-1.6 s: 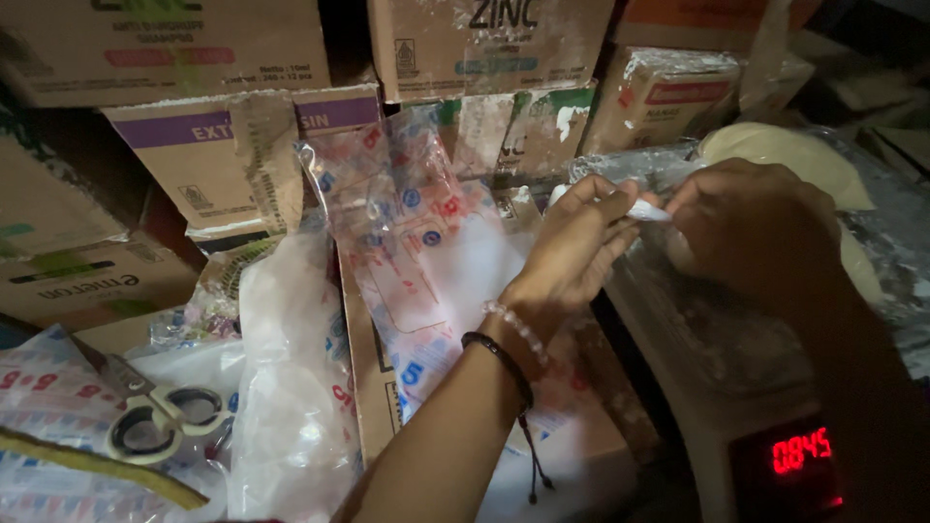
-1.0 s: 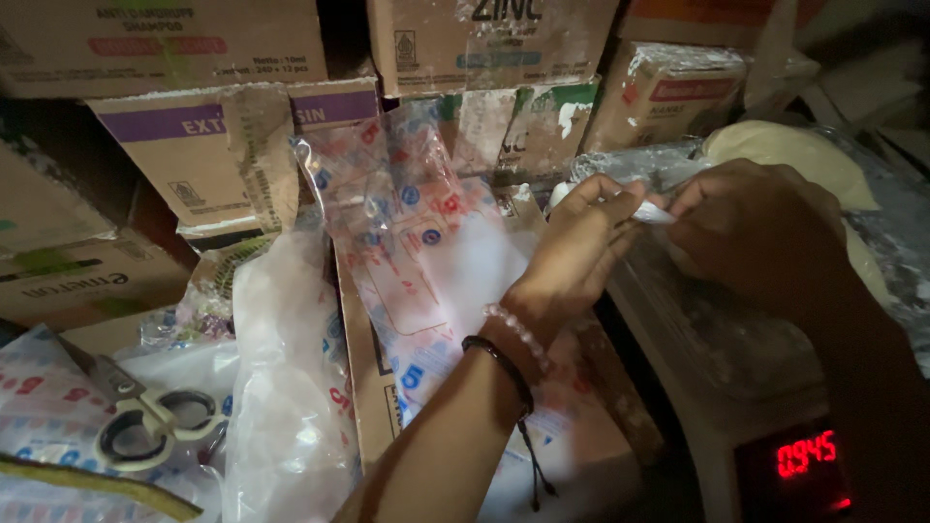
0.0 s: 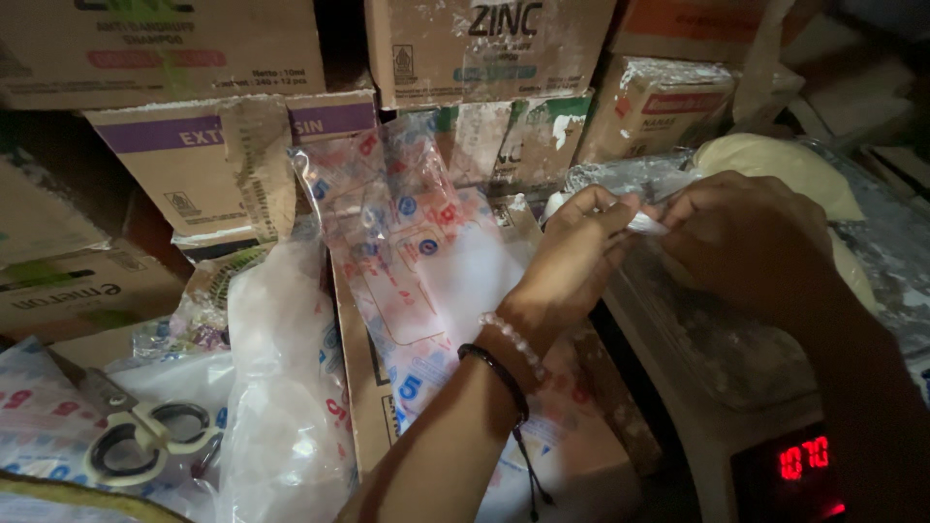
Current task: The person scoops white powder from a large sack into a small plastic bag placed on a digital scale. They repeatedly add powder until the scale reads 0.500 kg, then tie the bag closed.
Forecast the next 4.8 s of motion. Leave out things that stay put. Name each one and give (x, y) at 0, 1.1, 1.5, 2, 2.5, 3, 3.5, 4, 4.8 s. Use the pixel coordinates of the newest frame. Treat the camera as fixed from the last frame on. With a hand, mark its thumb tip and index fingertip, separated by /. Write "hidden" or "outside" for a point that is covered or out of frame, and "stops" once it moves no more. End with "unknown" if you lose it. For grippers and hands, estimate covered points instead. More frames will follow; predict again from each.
small clear plastic bag of pale powder: (767, 266) (770, 265) (774, 267) (770, 265) (770, 266) (761, 265) (740, 259) stops
right hand: (665, 247)/(684, 233) (673, 243)/(686, 226) (676, 249)/(681, 228) (669, 242)/(681, 224) (670, 250)/(676, 238) (674, 247)/(677, 244) (663, 252)/(665, 237) (655, 231)/(657, 230) (666, 254)/(665, 232)

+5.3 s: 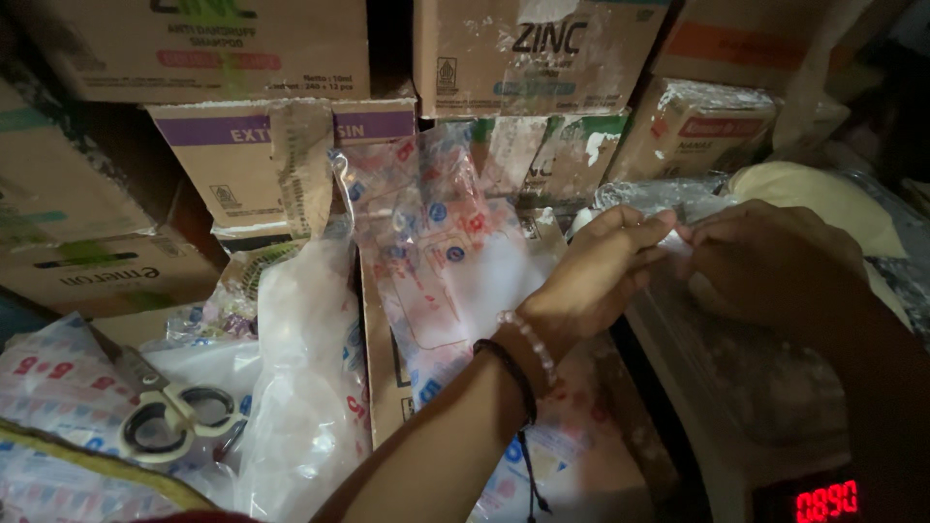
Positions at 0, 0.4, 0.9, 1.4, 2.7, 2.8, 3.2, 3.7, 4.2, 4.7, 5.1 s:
small clear plastic bag of pale powder: (792, 288) (796, 285) (793, 288) (785, 287) (754, 279) (754, 278) (753, 277) (763, 275) (771, 278) stops
left hand: (668, 213)/(654, 226) (670, 212)/(661, 225) (673, 211)/(666, 218) (722, 224)/(675, 219) (682, 238)/(675, 244) (679, 235)/(677, 242) (683, 235)/(684, 235) (666, 232)/(678, 219) (646, 204)/(665, 204) (653, 203)/(671, 206) (657, 205)/(673, 210)
right hand: (695, 274)/(706, 252) (704, 269)/(709, 259) (708, 279)/(697, 267) (712, 232)/(716, 240) (670, 197)/(669, 203) (669, 198)/(669, 202) (663, 199)/(667, 204) (644, 204)/(647, 203) (651, 197)/(638, 183) (662, 219)/(643, 185) (658, 223)/(651, 182)

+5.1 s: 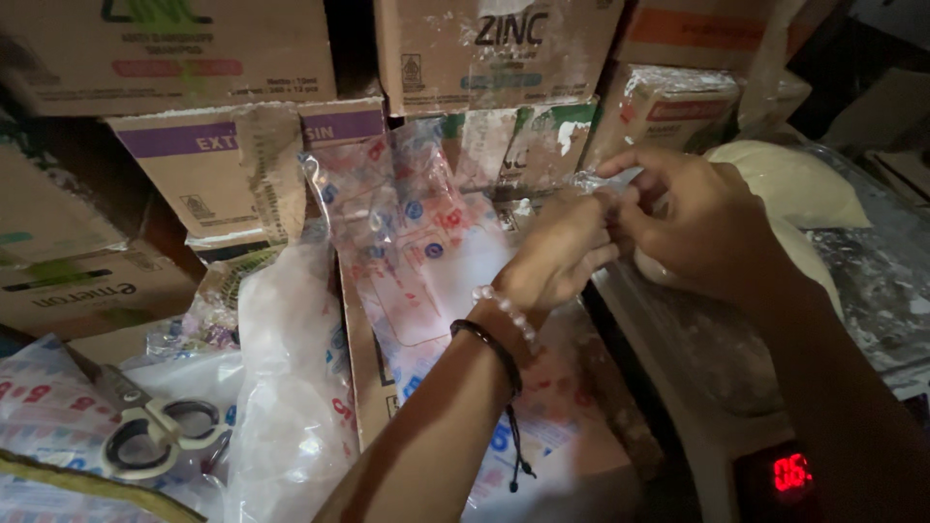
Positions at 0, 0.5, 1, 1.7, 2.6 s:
small clear plastic bag of pale powder: (734, 254) (741, 259) (741, 258) (755, 249) outside
left hand: (620, 193)/(635, 196) (625, 186)/(638, 197) (654, 184)/(651, 189) (694, 186)/(725, 193) outside
right hand: (618, 209)/(609, 170) (632, 197)/(619, 165) (676, 183)/(672, 178) (742, 320)/(793, 214) outside

